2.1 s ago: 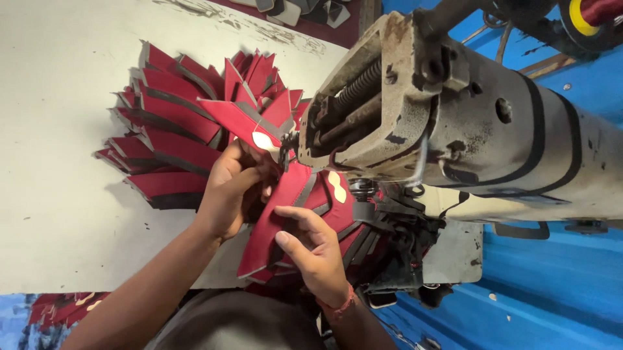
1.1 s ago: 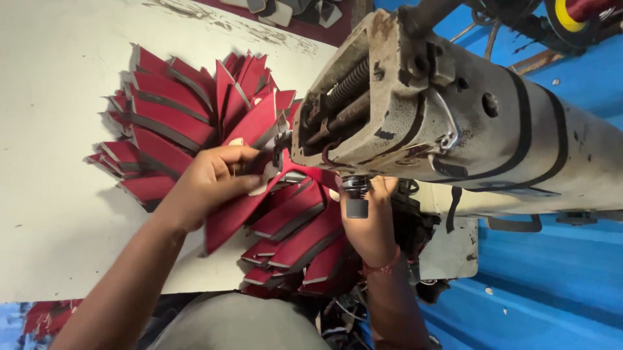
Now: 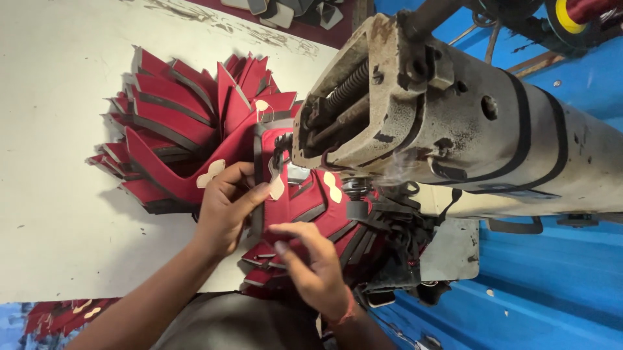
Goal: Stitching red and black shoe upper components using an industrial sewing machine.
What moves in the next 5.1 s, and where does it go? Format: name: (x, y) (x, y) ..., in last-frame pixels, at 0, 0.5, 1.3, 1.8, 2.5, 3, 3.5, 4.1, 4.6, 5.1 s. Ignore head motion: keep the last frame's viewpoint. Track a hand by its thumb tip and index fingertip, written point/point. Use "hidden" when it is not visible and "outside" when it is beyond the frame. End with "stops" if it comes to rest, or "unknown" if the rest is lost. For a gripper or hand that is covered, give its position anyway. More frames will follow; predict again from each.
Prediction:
red shoe upper with black trim: (273, 165) (277, 165) (275, 168) (274, 157) (276, 161) (279, 171) (271, 180) (272, 185) (277, 184) (283, 180)
left hand: (267, 189)/(268, 179) (275, 182)/(271, 175) (266, 162)/(277, 145) (261, 164)/(250, 143) (265, 199)/(255, 161) (235, 165)/(253, 152) (259, 181)/(269, 160) (264, 182)/(268, 152) (271, 178)/(280, 139) (271, 183)/(282, 142)
right hand: (277, 250)/(272, 228) (299, 232)/(300, 199) (268, 235)/(283, 190) (317, 207)/(307, 180) (283, 234)/(288, 200) (315, 215)/(318, 193) (264, 234)/(259, 207) (380, 238)/(389, 221) unknown

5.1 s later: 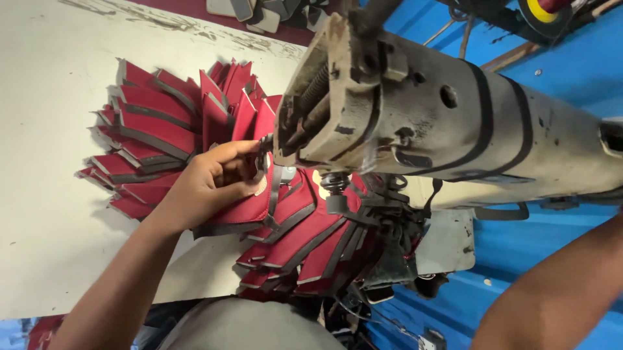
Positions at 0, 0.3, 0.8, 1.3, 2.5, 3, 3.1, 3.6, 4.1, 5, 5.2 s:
red shoe upper with black trim: (257, 185) (226, 165) (150, 171) stops
red shoe upper with black trim: (311, 194) (311, 194) (311, 194) (300, 240) (246, 192) (245, 191) (248, 191) (261, 185) (257, 188) (258, 172) (257, 171)
left hand: (252, 189)/(262, 148) (214, 160)/(222, 137) (286, 241)/(286, 222) (277, 275)/(287, 242) (238, 192)/(251, 169) (235, 197)/(247, 176) (238, 199)/(248, 177) (261, 198)/(252, 178) (245, 180)/(253, 158) (245, 179)/(235, 165) (245, 179)/(237, 171)
right hand: (622, 222)/outside outside (435, 252)/(454, 244) (302, 283)/(321, 248) (242, 240)/(248, 204) (246, 240)/(252, 205) (252, 240)/(257, 206) (304, 217)/(295, 199) (274, 235)/(272, 204) (249, 254)/(251, 221) (265, 247)/(266, 220)

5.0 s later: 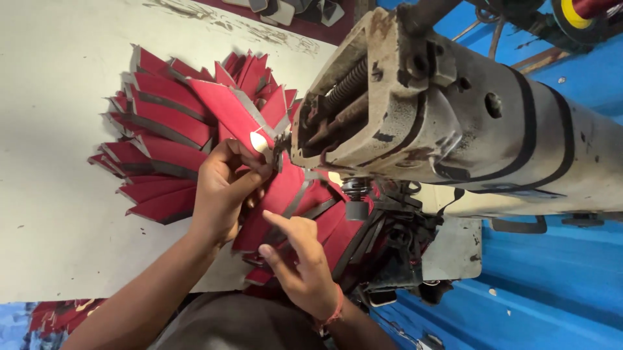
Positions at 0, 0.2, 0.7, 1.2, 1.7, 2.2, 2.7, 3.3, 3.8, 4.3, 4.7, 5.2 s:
red shoe upper with black trim: (274, 167) (274, 167) (276, 166) (273, 176) (267, 180) (271, 176) (271, 173) (272, 176) (270, 167) (267, 156) (267, 155) (272, 170)
left hand: (260, 174)/(251, 158) (261, 174)/(252, 165) (232, 138)/(236, 123) (258, 181)/(267, 159) (258, 180)/(268, 170) (252, 176)/(265, 168) (268, 197)/(263, 186) (261, 172)/(267, 160) (257, 167)/(260, 153) (255, 167)/(243, 143) (256, 168)/(244, 145) (248, 183)/(250, 154)
right hand: (263, 249)/(265, 216) (278, 242)/(279, 215) (289, 235)/(288, 210) (351, 193)/(355, 187) (608, 229)/outside (470, 262)/(515, 241) (281, 248)/(284, 218) (257, 249)/(277, 202) (283, 235)/(292, 188) (317, 205)/(310, 182) (315, 206)/(313, 183) (306, 212)/(313, 184)

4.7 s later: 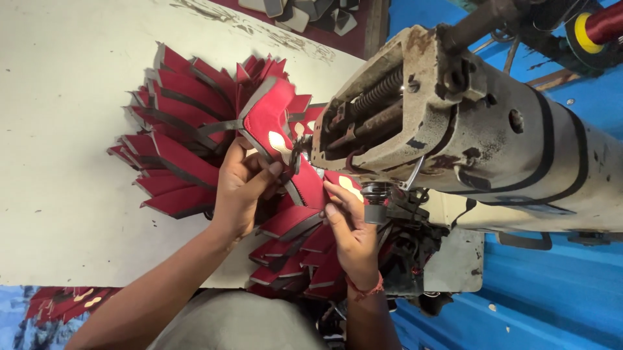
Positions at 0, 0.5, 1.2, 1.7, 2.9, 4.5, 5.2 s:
red shoe upper with black trim: (286, 156) (293, 170) (286, 185) (288, 185) (286, 184) (251, 152) (251, 152)
red shoe upper with black trim: (346, 187) (346, 187) (346, 187) (346, 187) (346, 187) (346, 187) (348, 243)
left hand: (276, 167)/(266, 144) (267, 181)/(270, 153) (279, 179)/(290, 152) (276, 180)/(290, 155) (282, 175)/(284, 147) (269, 182)/(269, 170) (297, 293)/(310, 275)
right hand: (329, 208)/(329, 186) (324, 212)/(333, 186) (342, 239)/(349, 211) outside unknown

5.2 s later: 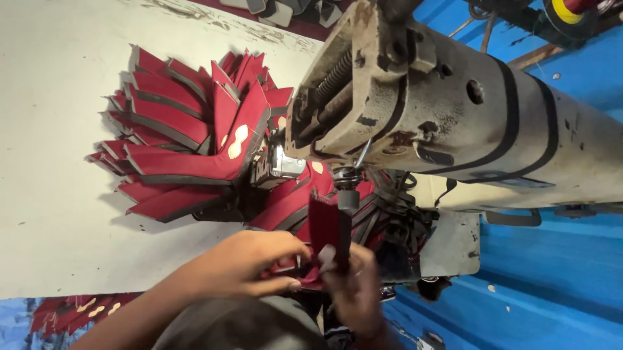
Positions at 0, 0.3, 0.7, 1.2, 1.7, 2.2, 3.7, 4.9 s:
red shoe upper with black trim: (326, 233) (279, 207) (267, 183) (260, 181) (259, 178) (269, 174) (270, 158) (263, 166)
left hand: (284, 289)/(296, 269) (251, 190)/(245, 177) (255, 187)/(256, 168) (252, 185)/(266, 159) (251, 182)/(268, 158) (270, 184)/(265, 161) (257, 156)/(247, 149) (238, 146)/(258, 142)
right hand: (328, 273)/(339, 245) (309, 218)/(312, 201) (277, 235)/(279, 207) (250, 228)/(260, 197) (252, 228)/(262, 194) (299, 215)/(296, 187) (261, 235)/(272, 197) (337, 186)/(328, 168)

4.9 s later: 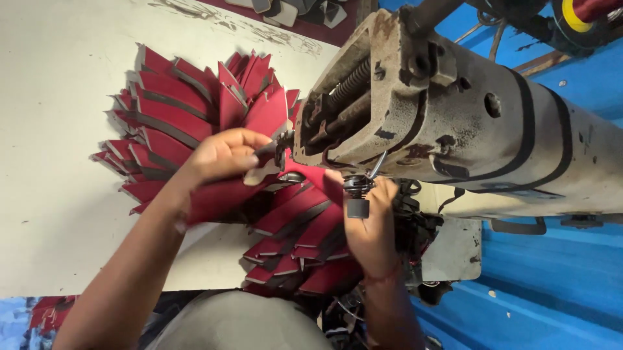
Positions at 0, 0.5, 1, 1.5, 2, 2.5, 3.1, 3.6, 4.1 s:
red shoe upper with black trim: (273, 173) (272, 176) (268, 178) (273, 172) (277, 169) (276, 170) (275, 156) (280, 162) (288, 179)
left hand: (247, 152)/(267, 148) (255, 173)/(269, 165) (254, 175)/(267, 161) (263, 184)/(269, 170) (279, 183)/(270, 174) (271, 163)/(283, 154) (267, 163)/(261, 146) (279, 202)/(256, 159) (218, 137)/(245, 125)
right hand: (344, 194)/(336, 176) (335, 189)/(363, 174) (238, 255)/(243, 217) (276, 245)/(285, 208) (308, 224)/(308, 194) (254, 228)/(276, 193) (319, 200)/(311, 175) (292, 221)/(296, 192) (310, 209)/(314, 192)

